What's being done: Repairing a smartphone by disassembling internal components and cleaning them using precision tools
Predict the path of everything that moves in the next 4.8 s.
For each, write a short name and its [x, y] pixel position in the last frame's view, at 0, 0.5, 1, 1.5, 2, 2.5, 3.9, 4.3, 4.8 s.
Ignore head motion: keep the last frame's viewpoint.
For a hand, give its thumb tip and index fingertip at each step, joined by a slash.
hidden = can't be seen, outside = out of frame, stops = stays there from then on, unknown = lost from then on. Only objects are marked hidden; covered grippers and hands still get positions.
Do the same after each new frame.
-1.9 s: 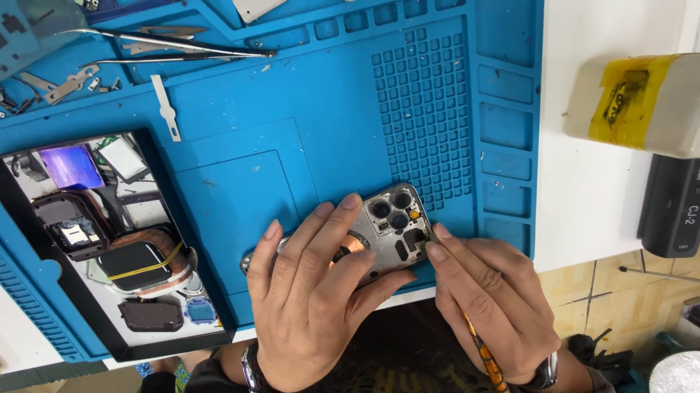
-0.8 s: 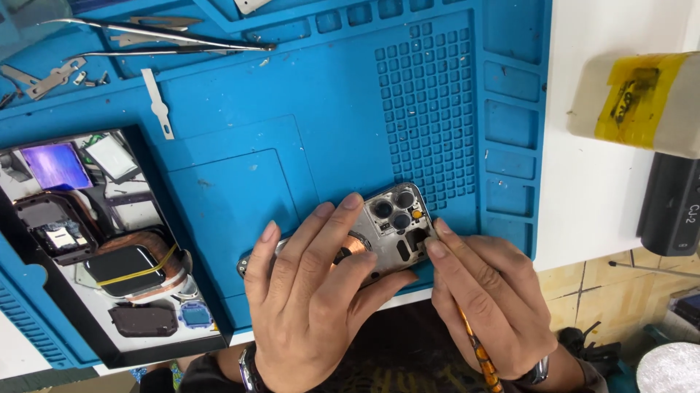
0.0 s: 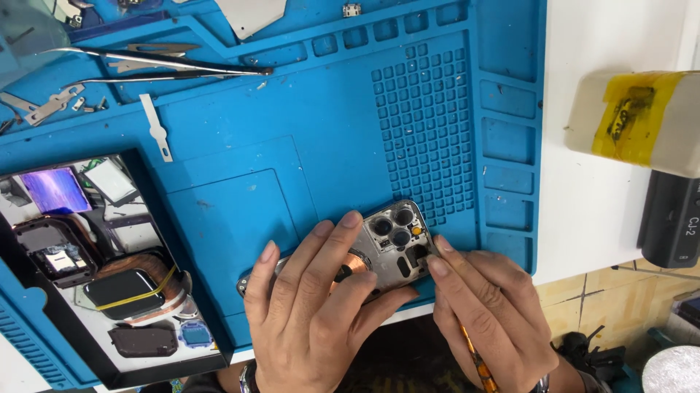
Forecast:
orange-handled precision knife: [468, 343] [470, 348] [463, 340] [464, 342] [462, 335] [480, 326] [478, 316] [520, 327] [577, 346]
opened smartphone chassis: [347, 262] [347, 263] [345, 264] [345, 267] [342, 266] [343, 264] [342, 264] [356, 264] [404, 290]
left hand: [415, 283]/[366, 285] [414, 283]/[366, 283] [412, 284]/[364, 284] [413, 289]/[362, 284] [410, 289]/[362, 286] [412, 285]/[361, 290] [411, 279]/[361, 292] [418, 303]/[366, 274] [448, 275]/[434, 267]
right hand: [433, 273]/[433, 257] [431, 269]/[432, 254] [424, 269]/[428, 251] [426, 272]/[426, 251] [422, 280]/[424, 250] [439, 278]/[440, 259] [431, 279]/[438, 247] [479, 289]/[479, 262] [529, 294]/[532, 275]

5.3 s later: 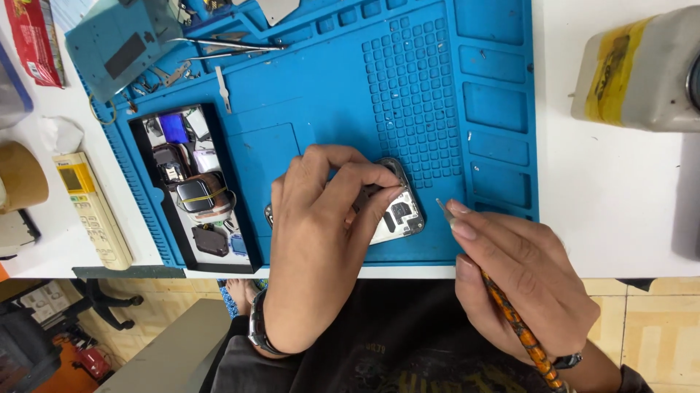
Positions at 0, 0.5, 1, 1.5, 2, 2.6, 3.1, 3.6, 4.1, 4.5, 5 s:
orange-handled precision knife: [499, 299] [507, 308] [507, 311] [510, 307] [512, 307] [514, 312] [515, 313] [514, 312] [522, 320] [523, 320] [527, 325]
opened smartphone chassis: [355, 213] [374, 210] [365, 214] [366, 215] [367, 213] [361, 218] [360, 219] [362, 219] [369, 220] [361, 220] [364, 224]
left hand: [398, 190]/[393, 180] [409, 189]/[398, 185] [412, 191]/[394, 188] [398, 195]/[395, 185] [406, 194]/[402, 188] [407, 195]/[393, 192] [412, 199]/[393, 189] [410, 201]/[399, 187] [409, 200]/[406, 196] [407, 200]/[402, 195] [406, 206]/[396, 201]
right hand: [460, 252]/[459, 225] [467, 251]/[458, 226] [464, 253]/[456, 227] [469, 254]/[460, 227] [471, 254]/[462, 227] [469, 254]/[464, 229] [470, 255]/[465, 228] [471, 257]/[465, 229] [475, 259]/[467, 234] [476, 259]/[468, 235] [479, 266]/[471, 240]

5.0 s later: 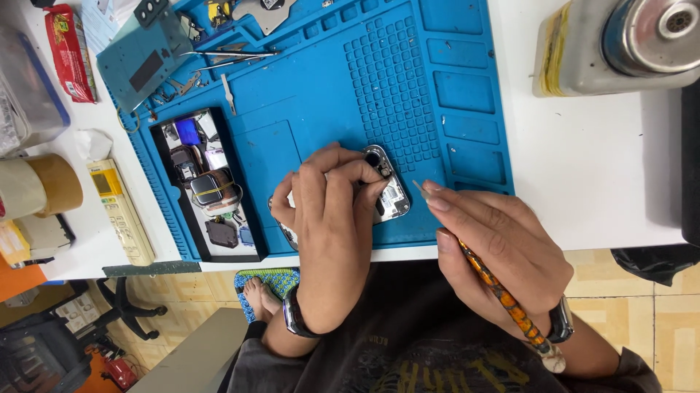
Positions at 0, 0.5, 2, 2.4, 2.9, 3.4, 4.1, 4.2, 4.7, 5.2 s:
orange-handled precision knife: [487, 277] outside [399, 254] [407, 260] [403, 264] [402, 261] [399, 259] [396, 256] [392, 250] [389, 246]
opened smartphone chassis: [343, 199] [321, 247] [300, 179] [313, 187] stops
left hand: [381, 181]/[373, 178] [595, 361]/[576, 356] [343, 210]/[310, 195] [352, 214]/[326, 181] [358, 221]/[316, 173] [360, 219]/[321, 172] [360, 219]/[321, 174] [358, 218]/[321, 175] [362, 221]/[329, 199] [362, 222]/[326, 199]
right hand: [445, 229]/[434, 203] outside [381, 223]/[383, 205] [390, 234]/[391, 216] [383, 229]/[384, 206] [383, 226]/[384, 205] [382, 223]/[384, 204] [382, 217]/[381, 202] [380, 218]/[377, 196] [376, 211]/[375, 196]

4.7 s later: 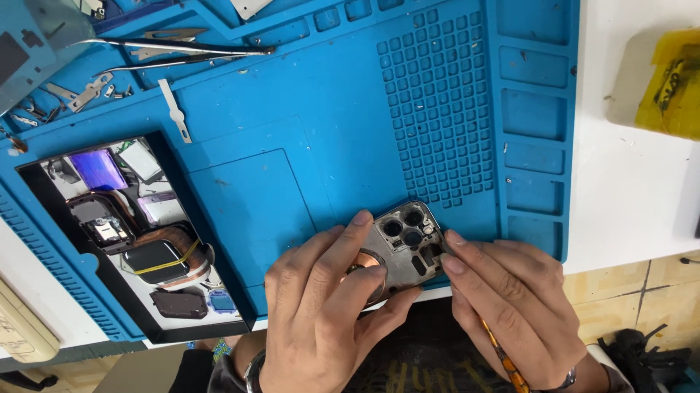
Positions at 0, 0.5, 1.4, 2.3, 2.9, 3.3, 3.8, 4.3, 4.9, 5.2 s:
orange-handled precision knife: [490, 335] [489, 333] [490, 330] [493, 341] [494, 332] [494, 330] [489, 329] [488, 324] [486, 317] [486, 317]
left hand: [417, 284]/[381, 271] [417, 285]/[379, 272] [419, 286]/[374, 280] [420, 286]/[373, 288] stops
right hand: [446, 281]/[446, 258] [444, 276]/[447, 260] [447, 276]/[447, 254] [447, 274]/[447, 254] [448, 265]/[450, 250] [449, 266]/[450, 250] [441, 262]/[443, 246] [438, 257]/[443, 243] [436, 254]/[443, 240] [438, 252]/[441, 237]

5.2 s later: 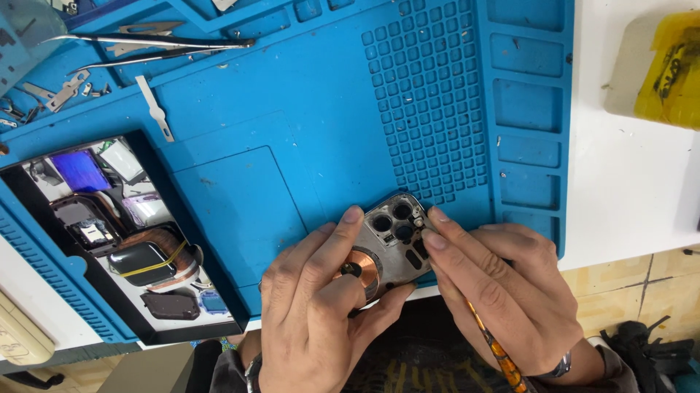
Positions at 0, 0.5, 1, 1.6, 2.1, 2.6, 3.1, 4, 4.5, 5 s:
orange-handled precision knife: [477, 317] [485, 315] [487, 320] [483, 319] [471, 323] [478, 326] [492, 328] [504, 311] [485, 309] [487, 311]
opened smartphone chassis: [362, 265] [360, 267] [358, 267] [355, 266] [354, 268] [353, 272] [355, 274] [342, 266] [331, 259] [329, 259]
left hand: [411, 282]/[361, 291] [413, 283]/[361, 290] [410, 283]/[358, 293] [407, 282]/[360, 288] [406, 287]/[355, 299] [405, 289]/[356, 296] [405, 293]/[358, 300] [400, 289]/[344, 302] [388, 282]/[341, 295] [385, 281]/[340, 292]
right hand: [428, 250]/[430, 234] [427, 246]/[435, 235] [426, 258]/[433, 239] [422, 253]/[432, 239] [418, 245]/[422, 233] [421, 247]/[428, 233] [422, 255]/[428, 236] [440, 280]/[440, 245] [434, 280]/[433, 251] [432, 278]/[429, 249]

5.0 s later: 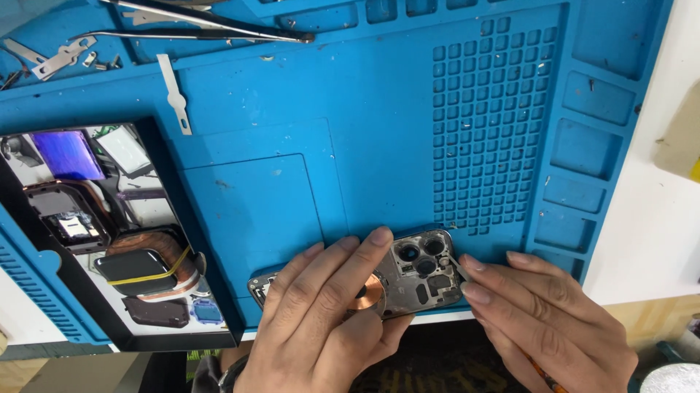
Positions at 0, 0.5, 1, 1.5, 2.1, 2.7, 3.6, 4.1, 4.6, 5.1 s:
orange-handled precision knife: [530, 361] [526, 362] [525, 363] [525, 363] [528, 364] [523, 371] outside outside outside outside
opened smartphone chassis: [360, 286] [355, 285] [354, 287] [355, 288] [354, 288] [363, 291] [389, 300] [399, 309] [407, 309] [406, 311]
left hand: [420, 316]/[373, 326] [415, 320]/[364, 334] [415, 320]/[361, 339] [415, 320]/[359, 341] [416, 322]/[360, 339] [423, 322]/[364, 335] [437, 333]/[386, 341] [444, 335]/[393, 358] [449, 333]/[402, 360] [450, 335]/[403, 359]
right hand: [464, 314]/[469, 286] [465, 319]/[466, 283] [465, 321]/[462, 285] [462, 313]/[463, 285] [464, 316]/[464, 285] [454, 302]/[465, 288] [480, 305]/[490, 291] [502, 322]/[498, 301] [516, 332]/[511, 306] [519, 333]/[513, 305]

